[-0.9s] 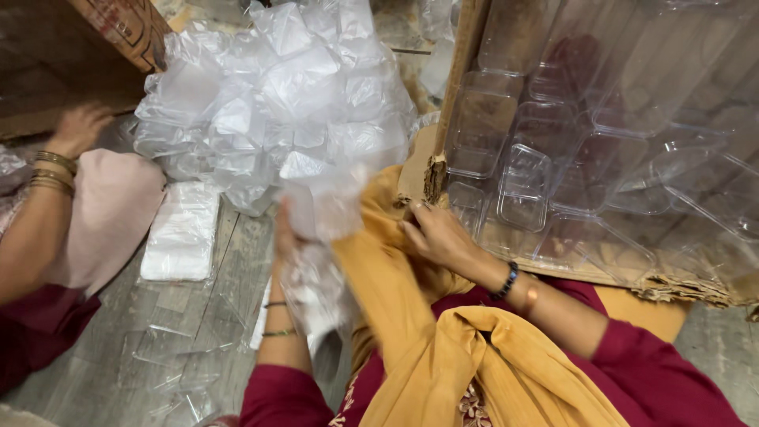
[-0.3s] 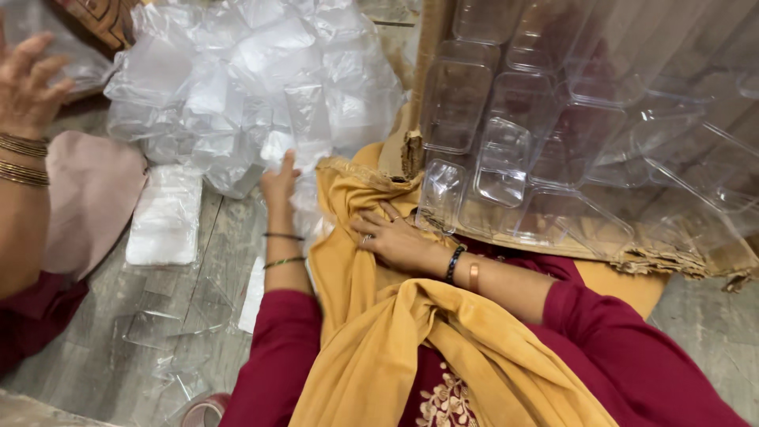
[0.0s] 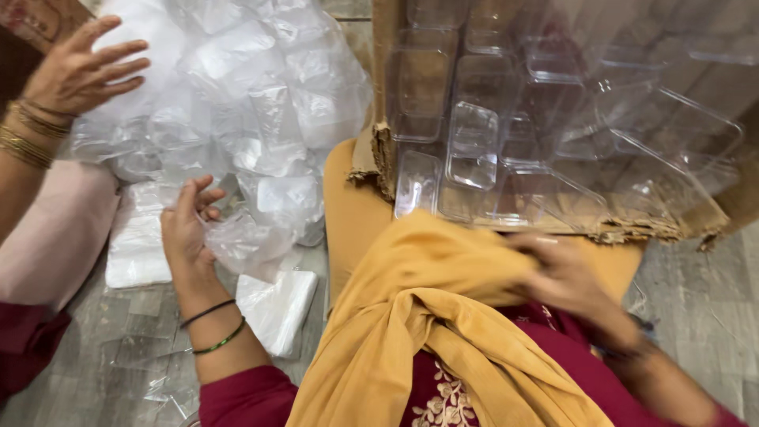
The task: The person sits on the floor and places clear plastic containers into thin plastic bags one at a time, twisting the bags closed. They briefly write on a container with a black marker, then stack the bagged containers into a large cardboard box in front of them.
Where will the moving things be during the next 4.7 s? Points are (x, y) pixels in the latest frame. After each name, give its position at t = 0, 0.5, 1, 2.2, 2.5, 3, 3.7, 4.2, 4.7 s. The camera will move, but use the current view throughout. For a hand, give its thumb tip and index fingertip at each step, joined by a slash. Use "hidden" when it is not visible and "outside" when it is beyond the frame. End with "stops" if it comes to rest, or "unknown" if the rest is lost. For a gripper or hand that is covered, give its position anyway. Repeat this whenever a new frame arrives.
bunch of thin plastic bags: (249, 243) (395, 205) (390, 215) (415, 172) (455, 136) (439, 199) (333, 201) (294, 252) (282, 171)
thin translucent plastic bag: hidden hidden (431, 169) (504, 83) (538, 33) (510, 101) (428, 228) (281, 148) (257, 83)
clear plastic container: hidden hidden hidden hidden outside (524, 66) (428, 218) (279, 139) (256, 74)
left hand: (191, 179)/(212, 178) (374, 124)/(403, 113) (416, 147)/(411, 155) (474, 39)/(483, 27) outside (485, 14)/(501, 8) (421, 160)/(440, 165) (247, 130)/(264, 137) (271, 117)/(277, 116)
right hand: (516, 276)/(511, 247) (580, 263)/(589, 234) (472, 161)/(469, 160) (590, 46)/(590, 36) outside (591, 41)/(598, 25) (481, 137)/(485, 152) (405, 196)/(427, 197) (412, 190)/(428, 190)

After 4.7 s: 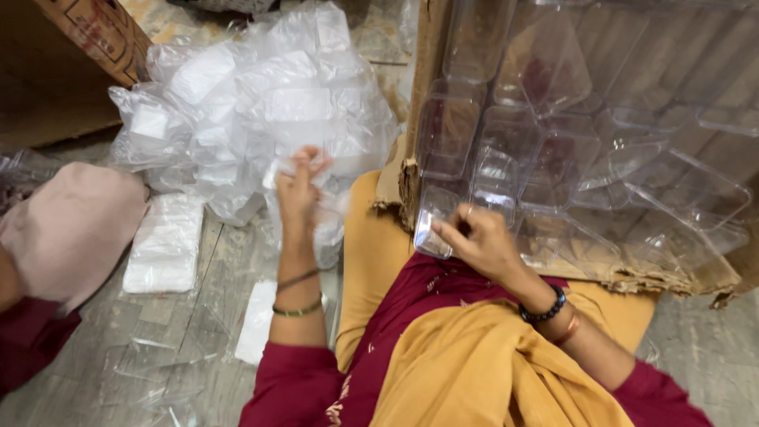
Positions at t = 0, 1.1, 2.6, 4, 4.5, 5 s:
bunch of thin plastic bags: (311, 196) (433, 234) (462, 234) (569, 93) (394, 209) (327, 286)
thin translucent plastic bag: hidden (475, 230) (496, 239) (705, 118) (480, 225) (431, 280)
clear plastic container: hidden hidden hidden (731, 103) (491, 213) (437, 286)
left hand: (307, 146)/(312, 145) (481, 215)/(461, 221) (498, 215)/(479, 236) (695, 39)/(703, 46) (488, 144)/(517, 158) (386, 253)/(397, 261)
right hand: (434, 224)/(449, 226) (509, 215)/(505, 208) (544, 222)/(536, 227) outside (561, 177)/(557, 183) (418, 207)/(425, 202)

